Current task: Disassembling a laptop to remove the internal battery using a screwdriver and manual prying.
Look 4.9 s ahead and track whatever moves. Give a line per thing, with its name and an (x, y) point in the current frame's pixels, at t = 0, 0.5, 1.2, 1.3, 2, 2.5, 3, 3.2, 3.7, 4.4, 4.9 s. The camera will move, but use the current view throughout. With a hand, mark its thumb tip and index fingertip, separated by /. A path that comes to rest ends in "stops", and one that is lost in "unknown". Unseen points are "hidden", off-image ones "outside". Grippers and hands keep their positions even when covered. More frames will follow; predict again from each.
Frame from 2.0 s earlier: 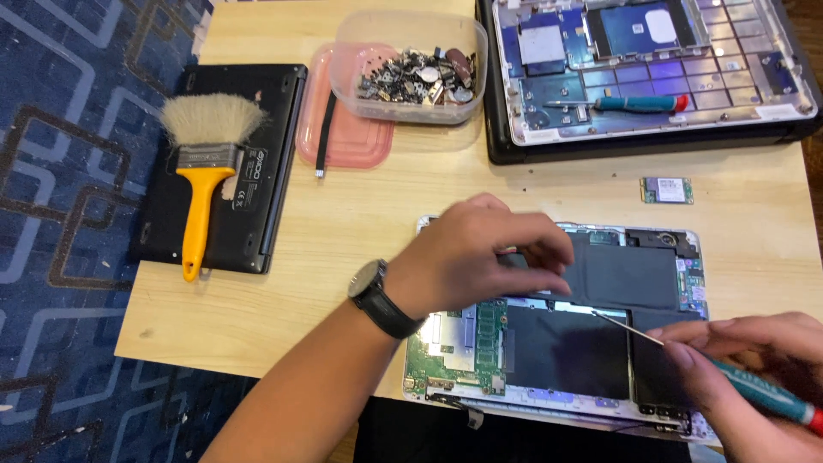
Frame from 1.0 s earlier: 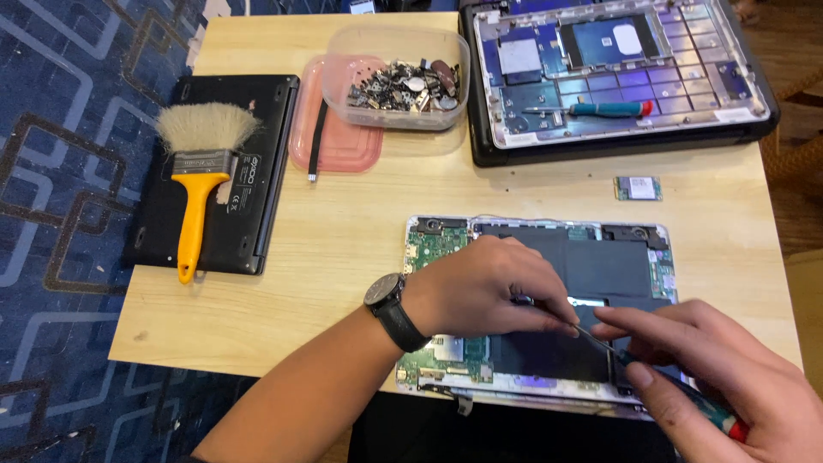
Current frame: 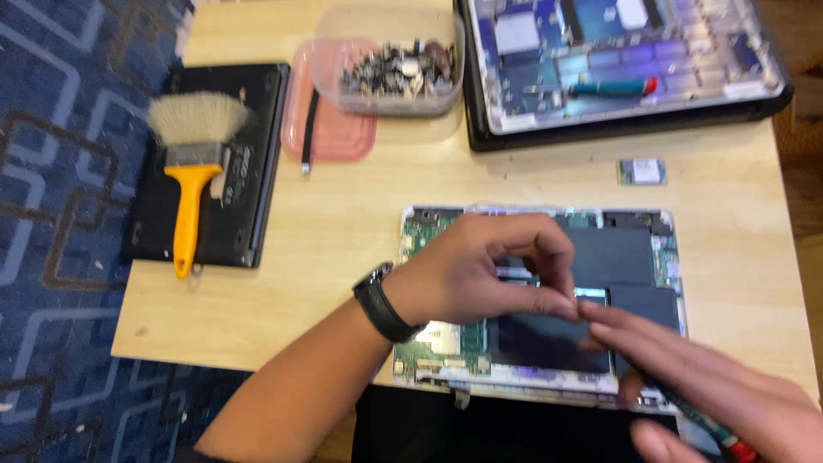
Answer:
teal precision screwdriver with red cap: (679, 401) (662, 380) (640, 353) (639, 350) (587, 345) (595, 345) (590, 357) (591, 354) (590, 359) (597, 369) (601, 361)
left hand: (570, 311)/(562, 281) (559, 311)/(555, 279) (551, 278)/(545, 261) (553, 281)/(548, 262) (555, 286)/(548, 258) (545, 298)/(546, 250) (540, 315)/(543, 262) (543, 314)/(541, 264) (541, 313)/(541, 260) (539, 308)/(504, 250) (539, 306)/(484, 247)
right hand: (630, 417)/(584, 315) (610, 379)/(561, 301) (593, 338)/(553, 277) (595, 339)/(555, 277) (585, 352)/(563, 266) (586, 363)/(574, 276) (581, 378)/(564, 291) (581, 380)/(565, 290) (577, 379)/(563, 287) (577, 386)/(562, 296) (582, 380)/(550, 299)

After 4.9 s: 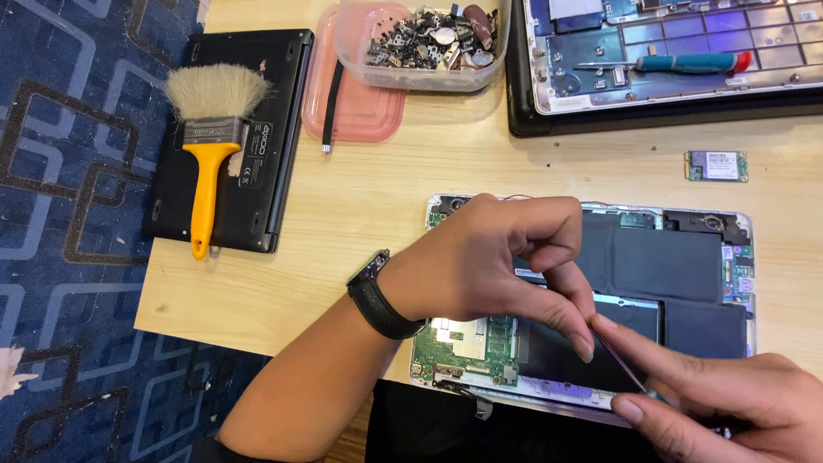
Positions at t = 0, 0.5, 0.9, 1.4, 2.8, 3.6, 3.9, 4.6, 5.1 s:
teal precision screwdriver with red cap: (652, 395) (663, 393) (651, 370) (638, 337) hidden (760, 171) (776, 133) (755, 146) (613, 199)
small black plastic piece: hidden hidden hidden hidden hidden hidden hidden (586, 306) (553, 334)
left hand: (591, 342)/(527, 265) (590, 341)/(528, 263) (586, 340)/(563, 280) (565, 237)/(547, 213) (552, 260)/(542, 222) (556, 302)/(557, 289) (563, 300)/(557, 298) (572, 316)/(572, 310) (549, 356)/(559, 350)
right hand: (625, 413)/(594, 318) (628, 402)/(584, 324) (643, 384)/(592, 323) (633, 341)/(573, 305) (577, 308)/(626, 330) (719, 153)/(697, 91) (744, 99)/(741, 38) (725, 100)/(717, 49) (582, 280)/(572, 171)

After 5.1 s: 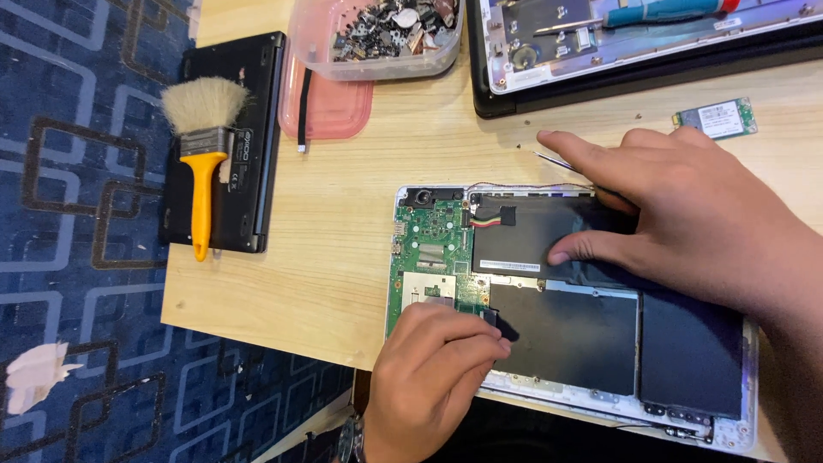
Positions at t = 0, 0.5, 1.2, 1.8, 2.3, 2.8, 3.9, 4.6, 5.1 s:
teal precision screwdriver with red cap: (585, 176) (580, 169) (579, 180) (582, 186) (588, 186) (636, 170) (623, 246) (616, 246) (611, 249)
small black plastic piece: (502, 325) (530, 274) (545, 282) hidden hidden (519, 265) (513, 266) stops
left hand: (497, 348)/(506, 342) (529, 294)/(534, 291) (538, 268)/(544, 266) (526, 261)/(536, 277) (530, 259)/(536, 293) (532, 280)/(534, 298) (518, 281)/(529, 288) (514, 278)/(526, 287) (526, 284)/(528, 294)
right hand: (553, 265)/(540, 147) (556, 262)/(544, 151) (556, 275)/(544, 162) (555, 278)/(547, 165) (559, 276)/(550, 167) (623, 196)/(577, 129) (577, 256)/(606, 237) (573, 259)/(600, 237) (568, 259)/(588, 239)

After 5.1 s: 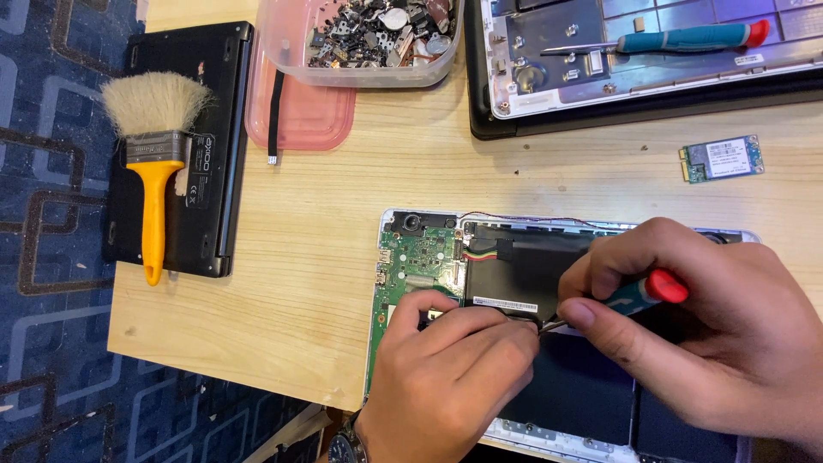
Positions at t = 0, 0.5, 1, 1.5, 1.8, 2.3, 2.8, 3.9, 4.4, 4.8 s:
teal precision screwdriver with red cap: (620, 302) (622, 299) (622, 295) (621, 292) (620, 291) (611, 300) (616, 307) (617, 306) (605, 337) (591, 329)
small black plastic piece: (512, 314) (517, 314) (518, 315) hidden hidden hidden hidden (493, 334) stops
right hand: (572, 310)/(594, 290) (575, 308)/(593, 288) (575, 304)/(598, 287) (573, 302)/(601, 284) (574, 302)/(597, 286) (570, 311)/(585, 287) (571, 315)/(591, 290) (570, 317)/(600, 288) (560, 353)/(565, 315) (551, 344)/(567, 331)

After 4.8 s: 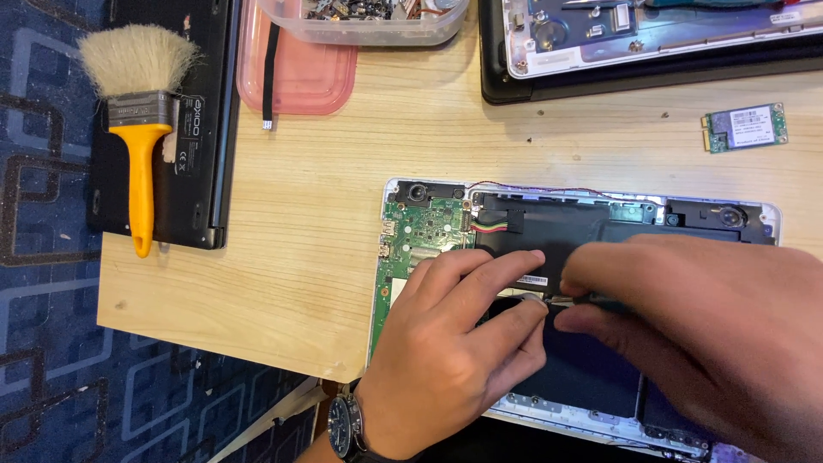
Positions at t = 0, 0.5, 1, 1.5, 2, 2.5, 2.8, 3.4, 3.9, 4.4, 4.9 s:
teal precision screwdriver with red cap: (604, 304) (602, 279) hidden hidden hidden hidden hidden (592, 289) (555, 303) hidden hidden
left hand: (541, 315)/(538, 309) (541, 316)/(536, 311) (545, 320)/(534, 311) (540, 321)/(537, 309) (538, 318)/(531, 312) (536, 318)/(528, 315) (537, 320)/(530, 314) (544, 325)/(533, 310) (537, 321)/(535, 308) (527, 321)/(526, 304) (527, 325)/(530, 290)
right hand: (563, 318)/(578, 305) (571, 303)/(579, 286) (574, 347)/(607, 346) (571, 332)/(631, 342) (578, 340)/(614, 353) (581, 336)/(618, 353) (579, 336)/(616, 350) (570, 310)/(602, 291) (569, 337)/(621, 332) (604, 390)/(584, 360) (598, 349)/(545, 317)

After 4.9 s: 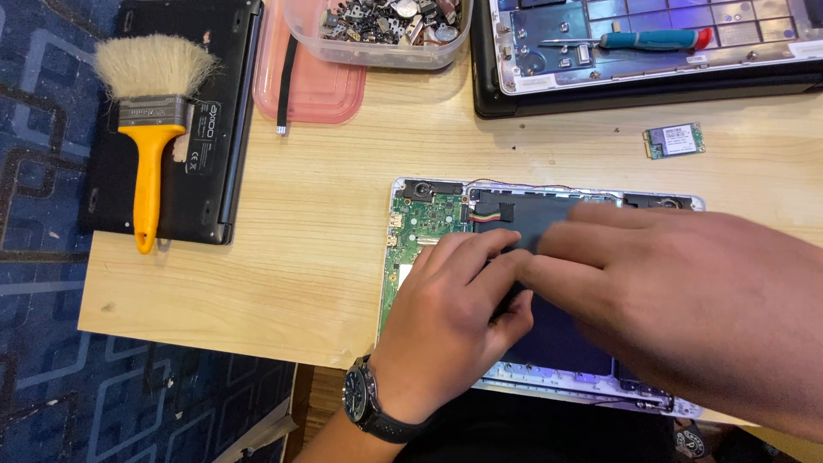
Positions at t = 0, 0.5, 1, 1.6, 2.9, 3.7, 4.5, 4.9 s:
left hand: (524, 291)/(526, 260) (512, 303)/(522, 257) (498, 303)/(523, 250) (498, 302)/(522, 249) (497, 297)/(519, 253) (494, 299)/(517, 255) (485, 300)/(518, 252) (489, 307)/(517, 250)
right hand: (582, 307)/(538, 284) (570, 303)/(551, 295) (572, 301)/(581, 303) (554, 296)/(552, 283) (561, 310)/(564, 288) (548, 287)/(595, 293) (546, 290)/(593, 288) (562, 289)/(586, 282)

